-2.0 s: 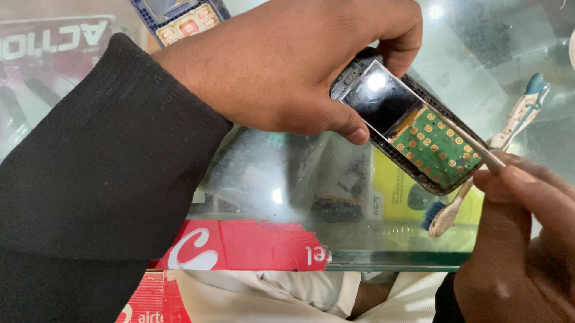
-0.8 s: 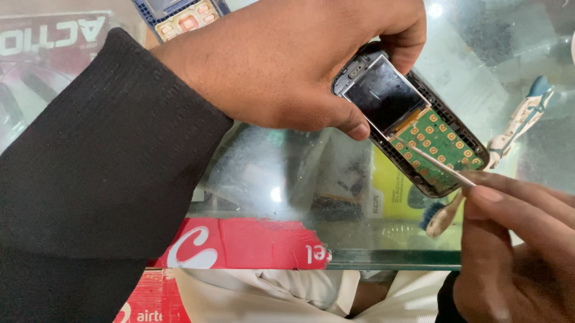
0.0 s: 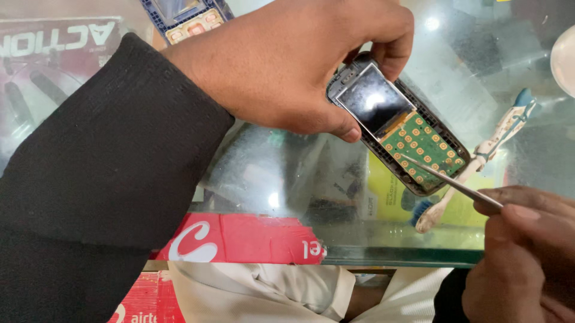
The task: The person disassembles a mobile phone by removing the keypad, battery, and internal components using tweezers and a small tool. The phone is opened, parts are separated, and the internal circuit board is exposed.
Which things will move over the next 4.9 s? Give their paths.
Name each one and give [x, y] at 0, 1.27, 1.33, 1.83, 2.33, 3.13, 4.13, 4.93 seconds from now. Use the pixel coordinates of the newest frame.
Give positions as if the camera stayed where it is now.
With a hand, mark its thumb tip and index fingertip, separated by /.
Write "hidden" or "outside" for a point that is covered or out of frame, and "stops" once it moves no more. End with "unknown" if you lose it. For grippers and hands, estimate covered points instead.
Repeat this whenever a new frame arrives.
black phone housing: [398, 125] [383, 115] [382, 115] [377, 103] [377, 99] [381, 83] [372, 130] [374, 130]
green circuit board with LCD screen: [406, 133] [389, 126] [390, 125] [387, 120] [389, 119] [401, 90] [397, 115] [398, 117]
metal tweezers: [472, 193] [532, 129] [516, 132] [511, 132] [499, 129] [478, 139] [430, 159] [502, 131]
left hand: [352, 140]/[371, 72] [360, 106]/[407, 43] [345, 109]/[394, 56] [361, 114]/[432, 44] [354, 83]/[409, 32] [345, 127]/[419, 30] [363, 115]/[385, 64] [367, 105]/[383, 65]
right hand: [502, 229]/[520, 219] [539, 163]/[567, 144] [522, 159]/[551, 143] [512, 158]/[546, 135] [506, 163]/[527, 144] [490, 164]/[503, 152] [454, 181]/[464, 174] [537, 164]/[536, 133]

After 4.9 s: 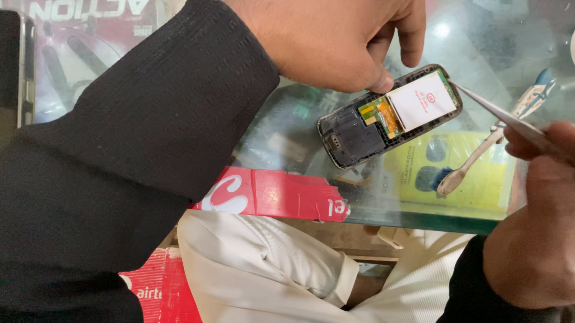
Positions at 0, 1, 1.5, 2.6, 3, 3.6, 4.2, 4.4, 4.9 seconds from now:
black phone housing: [389, 117] [392, 117] [395, 116] [394, 113] [397, 111] [393, 106] [396, 93] [394, 94] [398, 77]
green circuit board with LCD screen: [413, 104] [417, 104] [420, 102] [422, 92] [425, 90] [421, 89] [422, 85] [420, 89] [408, 69]
metal tweezers: [514, 122] [438, 177] [446, 175] [444, 158] [439, 155] [442, 153] [549, 130] outside [473, 69]
left hand: [384, 92]/[403, 53] [359, 140]/[422, 75] [358, 139]/[427, 77] [364, 138]/[405, 82] [389, 127]/[416, 61] [388, 123]/[410, 62] [394, 105]/[408, 51] [383, 108]/[402, 53] [383, 84]/[389, 42]
right hand: [546, 154]/[547, 125] [447, 199]/[456, 195] [448, 205]/[467, 198] [461, 179]/[459, 174] [457, 166]/[452, 168] [457, 169]/[471, 170] [537, 68]/[552, 48] [490, 33]/[493, 16] [428, 85]/[426, 44]

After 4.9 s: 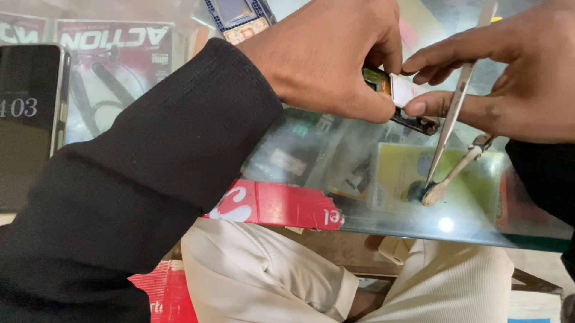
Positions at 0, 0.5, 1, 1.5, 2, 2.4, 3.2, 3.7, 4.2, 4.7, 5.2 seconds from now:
black phone housing: [391, 99] [397, 51] [395, 49] [389, 54] [393, 48] [394, 52] [381, 54] [374, 43] [377, 33] [378, 64] [382, 64]
green circuit board with LCD screen: [400, 92] [410, 75] [400, 91] [400, 91] [413, 62] [416, 69] [406, 61] [392, 46] [388, 38] [382, 66] [387, 61]
metal tweezers: [460, 92] [453, 92] [441, 97] [432, 99] [440, 103] [435, 98] [427, 95] [447, 83] [450, 79] [462, 62] [446, 82]
left hand: [377, 105]/[381, 68] [401, 54]/[391, 16] [402, 71]/[400, 9] [399, 70]/[404, 6] [413, 46]/[400, 20] [405, 60]/[399, 19] [396, 38]/[389, 19] outside/[379, 1] [353, 6]/[359, 1] [367, 93]/[423, 40] [374, 83]/[427, 31]
right hand: [419, 106]/[416, 69] [412, 86]/[413, 38] [400, 91]/[401, 38] [397, 91]/[394, 40] [393, 106]/[387, 32] [395, 106]/[387, 28] [391, 99]/[387, 26] [385, 106]/[398, 10] [421, 74]/[415, 12] [436, 62]/[420, 28] [418, 82]/[412, 33]

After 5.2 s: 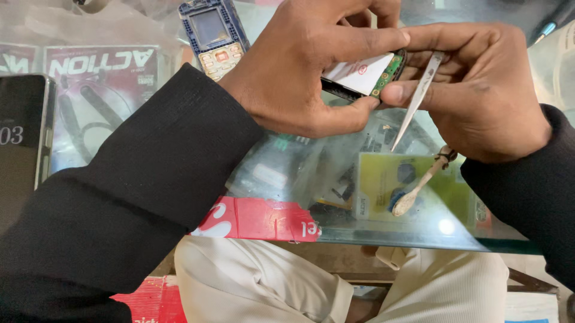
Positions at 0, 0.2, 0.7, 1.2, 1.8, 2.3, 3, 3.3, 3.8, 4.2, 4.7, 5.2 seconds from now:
black phone housing: [359, 76] [359, 76] [360, 83] [353, 68] [358, 80] [366, 75] [379, 90] [366, 57] [409, 30] [395, 38] [393, 42] [377, 36]
green circuit board with LCD screen: [364, 74] [368, 70] [378, 78] [371, 79] [371, 76] [372, 70] [374, 60] [375, 56] [393, 34] [373, 44] [381, 47] [369, 49]
metal tweezers: [421, 92] [435, 88] [446, 78] [430, 101] [431, 89] [431, 86] [433, 80] [429, 81] [431, 71] [439, 69] [440, 94] [558, 158]
left hand: [352, 95]/[397, 46] [348, 89]/[392, 46] [357, 85]/[396, 64] [348, 99]/[396, 50] [349, 89]/[397, 56] [350, 91]/[375, 86] [354, 95]/[387, 78] [354, 100]/[388, 23] [363, 14]/[349, 3] [370, 23]/[388, 32] [369, 39]/[394, 15] [349, 15]/outside
right hand: [395, 93]/[387, 46] [405, 87]/[390, 44] [410, 80]/[390, 43] [406, 102]/[397, 47] [403, 88]/[388, 42] [403, 86]/[389, 55] [404, 84]/[387, 72] [401, 81]/[395, 28] [400, 74]/[418, 16] [397, 87]/[414, 45] [391, 105]/[415, 100] [464, 89]/[458, 84]

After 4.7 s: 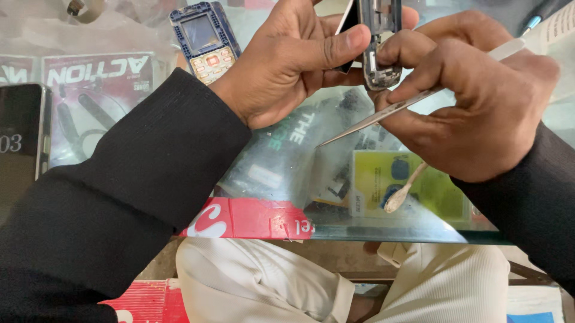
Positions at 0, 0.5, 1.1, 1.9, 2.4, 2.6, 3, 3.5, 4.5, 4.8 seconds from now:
black phone housing: [382, 40] [367, 34] [381, 36] [381, 44] [379, 52] [376, 52] [384, 46] [382, 45] [387, 41] [401, 37]
green circuit board with LCD screen: [370, 45] [360, 47] [350, 55] [350, 59] [351, 68] [351, 69] [355, 61] [356, 60] [368, 51] [376, 41]
metal tweezers: [431, 90] [546, 148] [476, 56] [487, 50] [471, 58] [465, 57] [483, 37] [470, 72] [450, 69] [468, 64]
left hand: [357, 37]/[382, 13] [337, 15]/outside outside/[387, 34] [360, 12]/[402, 10] [359, 21]/[400, 18] [359, 18]/[399, 18] [356, 6]/[401, 33] outside/[411, 27] [368, 11]/[395, 34] [390, 59]/[391, 30]
right hand: [384, 102]/[406, 97] [450, 83]/[447, 79] [416, 52]/[436, 36] [436, 50]/[434, 33] [410, 58]/[414, 37] [416, 60]/[418, 42] [474, 45]/[463, 40] [423, 79]/[421, 62] [365, 122]/[400, 43] [379, 104]/[434, 49]

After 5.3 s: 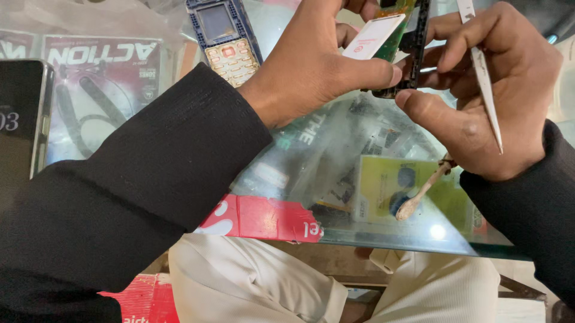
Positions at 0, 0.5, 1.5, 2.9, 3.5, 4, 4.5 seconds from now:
black phone housing: [410, 45] [404, 41] [397, 46] [381, 48] [395, 57] [412, 68] [423, 59]
green circuit board with LCD screen: [377, 43] [372, 36] [353, 37] [344, 61] [349, 73] [371, 90] [394, 91]
metal tweezers: [482, 72] [476, 68] [477, 69] [436, 80] [501, 69] [501, 79] [528, 63]
left hand: [389, 80]/[378, 16] [380, 57]/[385, 2] [370, 25]/[371, 31] [359, 38]/[390, 18] [369, 47]/[410, 7] [401, 88]/[410, 7] [403, 66]/[401, 19]
right hand: [406, 92]/[448, 66] [406, 87]/[438, 56] [404, 88]/[433, 60] [372, 116]/[406, 94] [417, 60]/[458, 36] [428, 72]/[456, 41] [442, 61]/[472, 49]

